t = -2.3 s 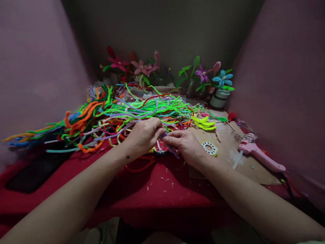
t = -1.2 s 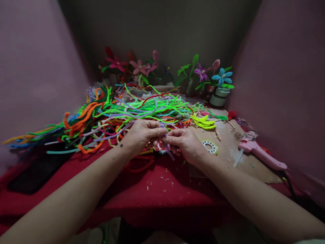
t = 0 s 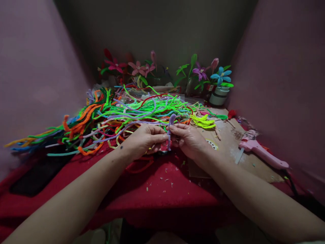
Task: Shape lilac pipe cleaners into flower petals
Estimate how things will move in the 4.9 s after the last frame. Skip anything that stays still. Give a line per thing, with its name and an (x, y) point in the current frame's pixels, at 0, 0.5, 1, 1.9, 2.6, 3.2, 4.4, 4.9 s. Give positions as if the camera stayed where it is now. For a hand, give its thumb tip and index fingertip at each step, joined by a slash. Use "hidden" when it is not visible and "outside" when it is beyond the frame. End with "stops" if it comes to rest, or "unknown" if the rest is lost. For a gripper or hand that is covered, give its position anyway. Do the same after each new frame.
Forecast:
lilac pipe cleaner petal: (170, 129) (171, 130) (169, 129) (165, 135) (165, 135) (167, 138) (171, 130) (176, 127)
left hand: (171, 137)/(165, 144) (165, 134)/(163, 141) (166, 133)/(161, 138) (167, 130)/(165, 135) (168, 128)/(167, 132) (167, 133)/(170, 134) (177, 138)/(172, 142) (181, 141)/(172, 147)
right hand: (169, 128)/(171, 132) (168, 129)/(173, 136) (175, 118)/(168, 133) (162, 136)/(166, 142) (163, 135)/(163, 138) (161, 139)/(167, 144) (168, 129)/(172, 131) (171, 125)/(176, 129)

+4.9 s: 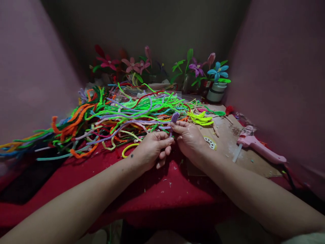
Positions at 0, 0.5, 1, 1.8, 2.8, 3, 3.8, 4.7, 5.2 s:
lilac pipe cleaner petal: (173, 125) (172, 124) (168, 126) (164, 131) (165, 148) (164, 147) (166, 132) (163, 130) (170, 128)
left hand: (178, 140)/(169, 146) (170, 137)/(165, 137) (164, 128)/(158, 139) (168, 129)/(164, 131) (163, 132)/(166, 134) (162, 131)/(165, 134) (163, 124)/(162, 127) (164, 129)/(161, 134) (162, 133)/(166, 132)
right hand: (168, 124)/(173, 127) (170, 121)/(173, 126) (169, 123)/(167, 129) (161, 133)/(163, 135) (157, 139)/(167, 146) (157, 138)/(167, 147) (163, 132)/(170, 138) (162, 133)/(164, 135) (163, 132)/(164, 133)

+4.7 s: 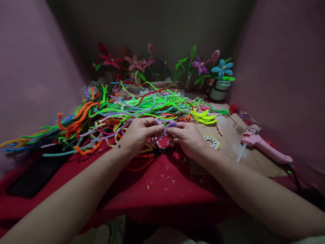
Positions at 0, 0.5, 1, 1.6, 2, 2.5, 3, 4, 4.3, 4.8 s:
lilac pipe cleaner petal: (166, 128) (174, 125) (169, 128) (173, 124) (165, 128) (165, 129) (171, 126) (168, 126) (174, 124) (177, 119)
left hand: (167, 127)/(164, 132) (166, 130)/(170, 130) (166, 133)/(165, 136) (168, 133)/(165, 137) (162, 132)/(162, 135) (164, 132)/(166, 140) (161, 136)/(159, 140) (163, 132)/(162, 141) (154, 135)/(155, 139) (158, 131)/(154, 136)
right hand: (166, 131)/(167, 133) (166, 130)/(168, 131) (168, 127)/(169, 132) (167, 129)/(172, 134) (165, 128)/(168, 130) (167, 127)/(169, 129) (166, 131)/(166, 130) (167, 126)/(170, 128) (169, 126)/(169, 128) (170, 123)/(172, 127)

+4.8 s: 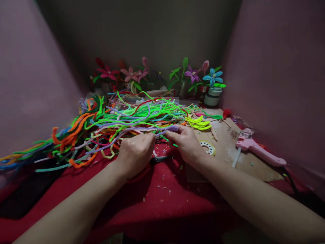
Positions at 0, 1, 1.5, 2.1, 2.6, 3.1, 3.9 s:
lilac pipe cleaner petal: (170, 129) (166, 114) (209, 133) stops
long lilac pipe cleaner: hidden hidden hidden (147, 129) (147, 117) (160, 121) (154, 117)
left hand: (153, 140)/(150, 145) (160, 123)/(155, 132) (194, 117)/(192, 121) (144, 127)/(147, 127) (136, 117)/(138, 120) (146, 130)/(147, 132) (133, 126)/(135, 131)
right hand: (164, 132)/(166, 136) (147, 155)/(156, 165) (148, 193)/(165, 189) (254, 72)/(258, 81) (160, 118)/(160, 122) (173, 111)/(174, 118) (192, 103)/(195, 108)

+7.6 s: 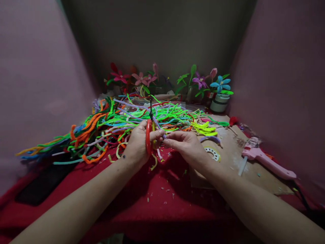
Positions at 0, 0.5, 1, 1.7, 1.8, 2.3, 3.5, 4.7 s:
long lilac pipe cleaner: (155, 121) (160, 128) (165, 133) (172, 127) (173, 127) (173, 127) (170, 125) (131, 109)
red and yellow handled scissors: (151, 125) (153, 127) (153, 127) (156, 139) (157, 140) (157, 140) (151, 136) (140, 128)
left hand: (169, 132)/(158, 129) (166, 132)/(159, 132) (166, 136)/(160, 135) (146, 148)/(156, 134) (146, 148)/(156, 134) (147, 149)/(156, 137) (150, 144)/(155, 130) (158, 135)/(150, 124)
right hand: (164, 140)/(163, 140) (167, 138)/(164, 139) (169, 139)/(167, 141) (175, 131)/(176, 130) (175, 131)/(175, 130) (174, 131)/(175, 131) (177, 130)/(178, 130) (159, 147)/(157, 148)

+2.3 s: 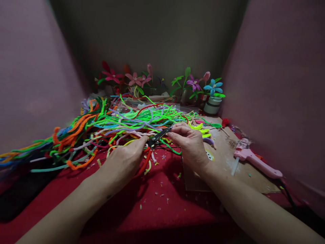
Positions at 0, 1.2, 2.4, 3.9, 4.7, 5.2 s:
long lilac pipe cleaner: (168, 129) (165, 127) (123, 110) (141, 129) (157, 130) (155, 130)
red and yellow handled scissors: (151, 143) (145, 138) (133, 131) (141, 143) (152, 143) (151, 144)
left hand: (140, 152)/(150, 140) (143, 147)/(149, 132) (152, 138)/(144, 126) (151, 151)/(148, 149) (144, 150)/(150, 137) (144, 150)/(150, 138)
right hand: (169, 134)/(169, 134) (171, 132)/(172, 133) (153, 150)/(151, 151) (166, 135)/(164, 138) (169, 134)/(169, 136) (169, 136)/(170, 138)

